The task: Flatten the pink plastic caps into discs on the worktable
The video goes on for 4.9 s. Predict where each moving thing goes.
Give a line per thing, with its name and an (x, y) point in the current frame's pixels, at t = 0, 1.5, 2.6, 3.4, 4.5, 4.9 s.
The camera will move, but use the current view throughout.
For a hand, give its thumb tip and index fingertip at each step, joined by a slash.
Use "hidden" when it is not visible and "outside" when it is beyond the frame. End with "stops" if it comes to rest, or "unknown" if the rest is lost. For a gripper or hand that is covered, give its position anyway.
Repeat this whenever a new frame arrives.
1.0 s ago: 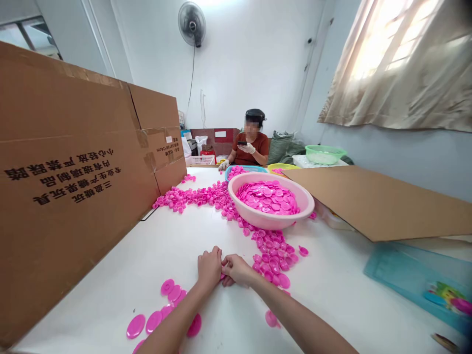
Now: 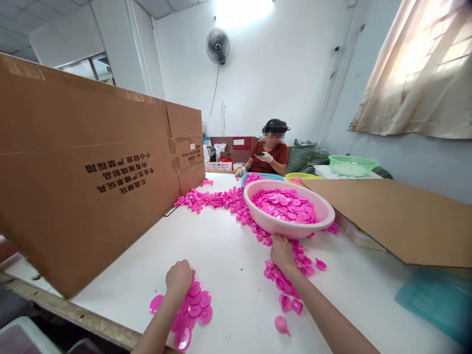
pink plastic disc: (192, 276) (242, 272) (139, 282) hidden hidden hidden
pink plastic disc: (190, 282) (190, 282) (190, 282) (191, 276) (236, 270) (240, 276)
pink plastic cap: hidden hidden (262, 244) (242, 269) (237, 274) (236, 275)
left hand: (189, 270)/(187, 273) (239, 253)/(238, 252) (142, 270)/(141, 270) (190, 274)/(191, 273) (237, 252)/(233, 253) (236, 253)/(236, 250)
right hand: (278, 246)/(270, 239) (242, 264)/(241, 265) (263, 246)/(258, 244) (246, 272)/(241, 272) (237, 269)/(239, 270) (237, 270)/(239, 267)

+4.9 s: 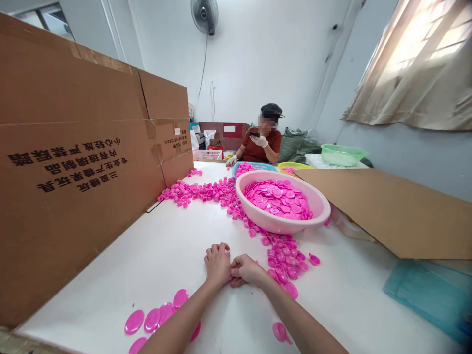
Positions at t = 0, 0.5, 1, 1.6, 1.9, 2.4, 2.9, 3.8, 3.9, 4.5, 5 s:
pink plastic disc: (181, 298) (181, 298) (181, 298) (179, 290) (201, 272) (233, 281) (235, 283) (238, 275) (240, 270) (200, 304) hidden
pink plastic cap: hidden hidden hidden (230, 279) (232, 283) (234, 287) (236, 287) (240, 281) (243, 276) (201, 311) hidden
left hand: (227, 252)/(227, 249) (228, 253)/(226, 260) (53, 349)/(51, 339) (177, 293)/(182, 285) (201, 268)/(201, 266) (231, 273)/(230, 272) (233, 255)/(232, 249) (234, 252)/(235, 271) (235, 255)/(235, 271) (198, 281)/(191, 300) (148, 319)/(153, 306)
right hand: (229, 271)/(231, 269) (224, 269)/(223, 273) (254, 236)/(248, 231) (226, 289)/(226, 274) (238, 270)/(232, 268) (230, 275)/(228, 276) (233, 280)/(233, 275) (238, 280)/(235, 271) (238, 281)/(235, 265) (227, 298)/(221, 276) (268, 240)/(264, 239)

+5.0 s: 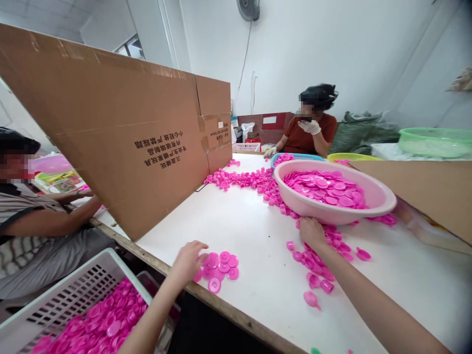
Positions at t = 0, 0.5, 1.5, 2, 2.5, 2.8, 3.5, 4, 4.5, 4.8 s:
pink plastic disc: (225, 257) (227, 247) (262, 255) (263, 253) hidden hidden hidden hidden hidden hidden
pink plastic cap: (299, 223) (259, 248) (263, 257) (264, 255) hidden hidden hidden hidden hidden hidden
pink plastic disc: hidden hidden hidden hidden (233, 260) (233, 260) (232, 246) (244, 239) (257, 242) (265, 246)
pink plastic cap: hidden hidden hidden hidden hidden hidden (299, 224) (283, 234) (265, 246) (266, 249)
left hand: (205, 253)/(207, 249) (227, 244)/(227, 253) (260, 232)/(259, 231) (263, 231)/(262, 235) (139, 244)/(136, 251) (214, 252)/(215, 249) (234, 245)/(235, 248) (248, 236)/(246, 239) (258, 237)/(257, 237) (265, 241)/(264, 240)
right hand: (306, 226)/(302, 226) (263, 252)/(259, 248) (261, 248)/(261, 247) (262, 250)/(261, 249) (316, 228)/(305, 226) (309, 230)/(305, 229) (305, 226)/(297, 226) (269, 240)/(262, 236) (273, 243)/(267, 233) (268, 241)/(266, 245)

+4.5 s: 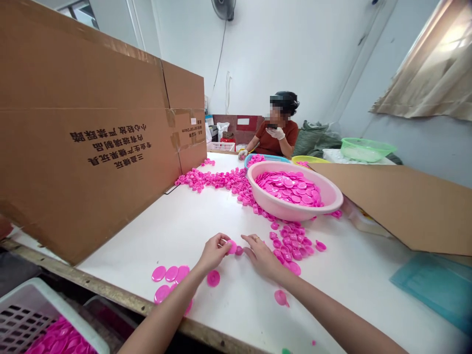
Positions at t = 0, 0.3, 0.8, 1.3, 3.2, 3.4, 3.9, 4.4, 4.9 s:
pile of pink plastic caps: (291, 243) (291, 243) (291, 243) (291, 243) (291, 243) (288, 246) (287, 240) (280, 254) (282, 254)
left hand: (232, 242)/(231, 242) (239, 244)/(238, 244) (240, 244)/(238, 244) (239, 233)/(239, 227) (246, 196)/(237, 191) unknown
right hand: (246, 247)/(240, 237) (242, 245)/(240, 249) (241, 252)/(241, 248) (243, 254)/(242, 250) (320, 208)/(312, 205) (314, 209)/(314, 206) (299, 212)/(298, 210) (277, 221)/(269, 220) (249, 250)/(245, 249)

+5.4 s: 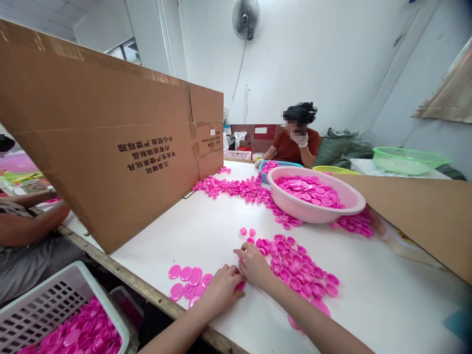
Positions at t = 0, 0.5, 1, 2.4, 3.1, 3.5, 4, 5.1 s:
pink plastic disc: (240, 285) (233, 258) (238, 265) hidden hidden hidden hidden hidden
pink plastic cap: (249, 264) (238, 267) (239, 269) hidden hidden hidden hidden hidden
pink plastic disc: hidden hidden hidden (207, 282) (206, 269) (235, 268) (238, 275) hidden
pink plastic cap: hidden hidden hidden (250, 240) (236, 272) (235, 274) (238, 277) hidden
left hand: (243, 293)/(245, 284) (229, 252)/(231, 257) (234, 259)/(236, 261) unknown
right hand: (243, 259)/(234, 253) (245, 265)/(240, 251) (239, 267)/(241, 264) (251, 245)/(246, 239) (236, 276)/(229, 268) (237, 267)/(235, 265) (236, 269)/(240, 270) (249, 234)/(246, 226)

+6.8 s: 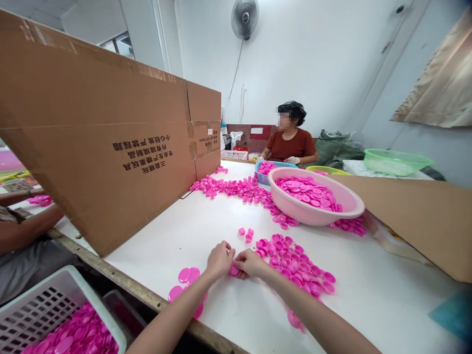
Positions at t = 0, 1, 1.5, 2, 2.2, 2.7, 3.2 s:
pink plastic disc: (234, 267) (189, 250) hidden hidden hidden hidden hidden
pink plastic disc: hidden hidden (185, 275) (197, 259) (216, 260) (240, 270) (237, 272)
pink plastic cap: hidden hidden (246, 240) (233, 275) (235, 270) (241, 273) (237, 278)
left hand: (232, 251)/(230, 252) (189, 247)/(189, 248) (181, 279)/(187, 269) (196, 258)/(200, 258) (213, 258)/(218, 258) (237, 272)/(244, 272) (237, 267)/(234, 271)
right hand: (235, 264)/(235, 268) (240, 245)/(238, 246) (246, 242)/(242, 236) (234, 270)/(230, 275) (236, 262)/(234, 271) (238, 259)/(237, 268) (238, 269)/(236, 268)

